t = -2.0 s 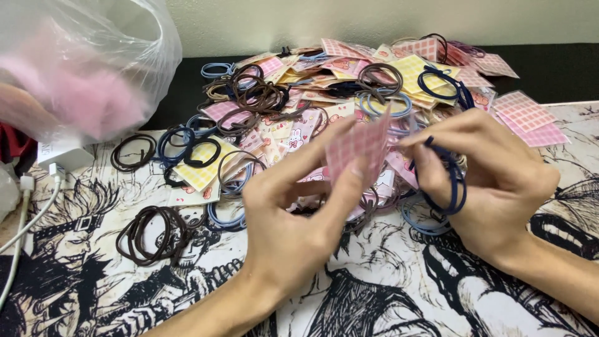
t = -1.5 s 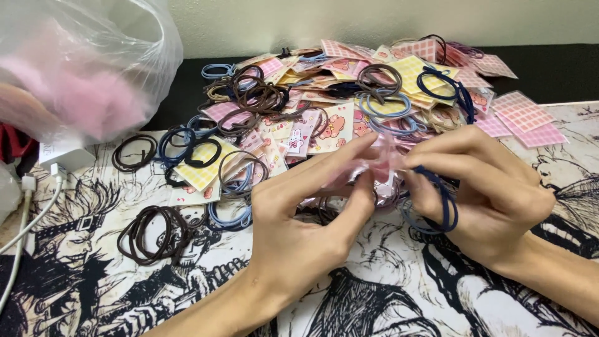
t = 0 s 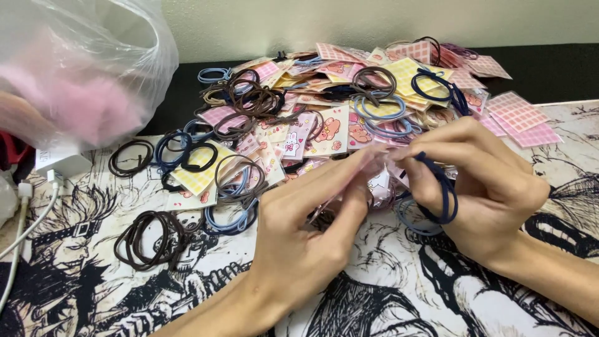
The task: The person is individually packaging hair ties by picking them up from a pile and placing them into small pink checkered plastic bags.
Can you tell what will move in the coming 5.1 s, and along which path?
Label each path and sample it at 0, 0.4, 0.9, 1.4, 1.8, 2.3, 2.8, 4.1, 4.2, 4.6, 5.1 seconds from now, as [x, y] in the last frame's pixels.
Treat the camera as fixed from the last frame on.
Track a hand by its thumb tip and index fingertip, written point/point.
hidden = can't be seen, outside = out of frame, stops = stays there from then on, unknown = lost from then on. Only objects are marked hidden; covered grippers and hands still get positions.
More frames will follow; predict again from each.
pink checkered plastic bag: [354, 175] [335, 190] [327, 188] [338, 194] [327, 183] [322, 175] [345, 189] [375, 167] [371, 164] [333, 147] [350, 172]
navy blue hair tie: [434, 187] [428, 188] [411, 230] [404, 189] [391, 179] [380, 164] [396, 178] hidden hidden hidden hidden
left hand: [363, 182]/[375, 145] [373, 181]/[372, 169] [358, 179]/[361, 157] [371, 187]/[375, 162] [362, 181]/[356, 153] [358, 173]/[351, 147] [375, 192]/[370, 146] [369, 180]/[362, 150] [362, 175]/[357, 148] [340, 155]/[325, 121] [358, 173]/[355, 146]
right hand: [408, 158]/[409, 149] [403, 157]/[403, 150] [390, 205]/[375, 192] [387, 174]/[391, 157] [387, 173]/[388, 146] [404, 165]/[367, 151] [378, 179]/[354, 172] [373, 195]/[350, 171] [377, 184]/[358, 164] [380, 163]/[382, 114] [384, 165]/[380, 111]

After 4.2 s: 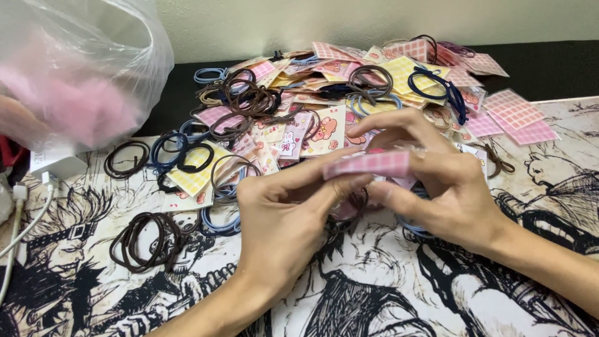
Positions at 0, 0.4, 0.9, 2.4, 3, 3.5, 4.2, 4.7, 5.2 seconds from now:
pink checkered plastic bag: [368, 165] [330, 148] [347, 173] [374, 180] [369, 183] [368, 178] [347, 180] [348, 186] [345, 190]
left hand: [359, 176]/[354, 149] [336, 156]/[322, 122] [355, 174]/[352, 147] [372, 185]/[374, 174] [374, 185]/[376, 179] [373, 186]/[374, 172] [364, 169]/[360, 149] [369, 177]/[361, 155] [362, 171]/[356, 155]
right hand: [374, 185]/[355, 165] [377, 164]/[379, 115] [381, 166]/[377, 112] [412, 130]/[378, 149] [383, 158]/[370, 154] [379, 165]/[369, 148] [381, 166]/[380, 164] [381, 166]/[376, 164] [377, 169]/[373, 172]

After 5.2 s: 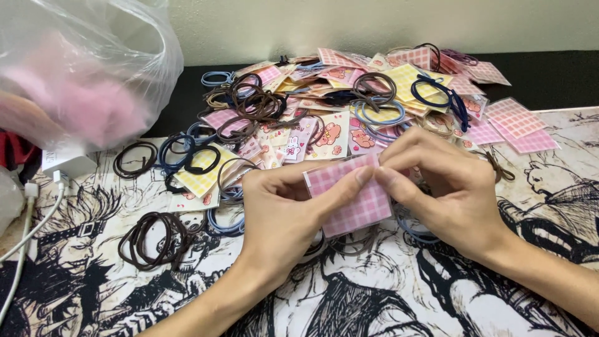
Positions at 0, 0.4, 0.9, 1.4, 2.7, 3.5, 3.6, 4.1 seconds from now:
pink checkered plastic bag: [348, 195] [358, 192] [364, 191] [365, 177] [359, 129] outside outside hidden
left hand: [365, 178]/[359, 162] [364, 177]/[357, 167] [362, 182]/[361, 166] [346, 169]/[359, 136] [298, 105]/[313, 90] unknown
right hand: [380, 175]/[376, 178] [386, 167]/[381, 172] [390, 163]/[387, 170] [399, 156]/[394, 159] [410, 156]/[400, 129] outside outside outside

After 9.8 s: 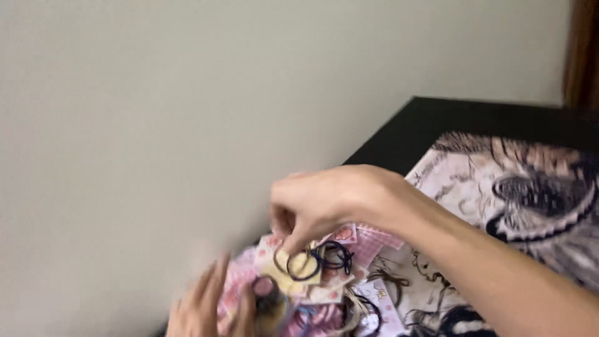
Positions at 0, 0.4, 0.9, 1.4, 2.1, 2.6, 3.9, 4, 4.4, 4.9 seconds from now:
yellow checkered plastic bag: hidden hidden [259, 286] [259, 286] [211, 314] outside [191, 333] [196, 330] [188, 332] [188, 330]
beige hair tie: hidden hidden hidden hidden [213, 300] [266, 336] [208, 324] [208, 317] [205, 322] [207, 308]
left hand: [246, 288]/[226, 255] [261, 297]/[256, 290] [263, 298]/[265, 306] [261, 312]/[261, 291] [208, 332]/[219, 310] outside outside/[202, 316] outside/[205, 316] [191, 331]/[200, 311] [196, 334]/[206, 317]
right hand: [289, 257]/[295, 247] [287, 267]/[295, 267] [279, 271]/[278, 264] [273, 270]/[273, 264] [218, 292]/[212, 288] [261, 329]/[267, 328] [201, 318]/[192, 312] [201, 311]/[194, 305] [193, 317]/[189, 313] [201, 308]/[202, 302]

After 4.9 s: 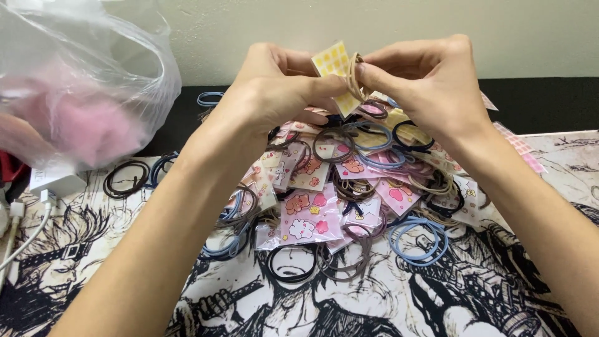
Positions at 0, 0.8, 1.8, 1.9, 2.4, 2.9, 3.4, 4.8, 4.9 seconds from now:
yellow checkered plastic bag: [338, 77] [346, 70] [341, 54] [351, 41] [329, 52] [315, 65] [300, 65] [323, 65] [321, 64]
beige hair tie: [357, 77] [365, 67] [389, 45] [390, 44] [372, 61] [379, 60] [379, 49] [370, 79] [370, 78]
left hand: [348, 84]/[351, 82] [348, 72]/[349, 85] [345, 60]/[319, 42] [357, 35]/[335, 26] [352, 60]/[363, 65] [348, 71]/[343, 73] [333, 68]/[326, 63] [355, 88]/[345, 79] [350, 88]/[346, 72]
right hand: [355, 71]/[355, 67] [364, 61]/[364, 68] [388, 36]/[387, 40] [388, 32]/[382, 42] [371, 51]/[367, 57] [375, 53]/[365, 54] [372, 40]/[363, 39] [354, 68]/[357, 63] [354, 68]/[355, 65]

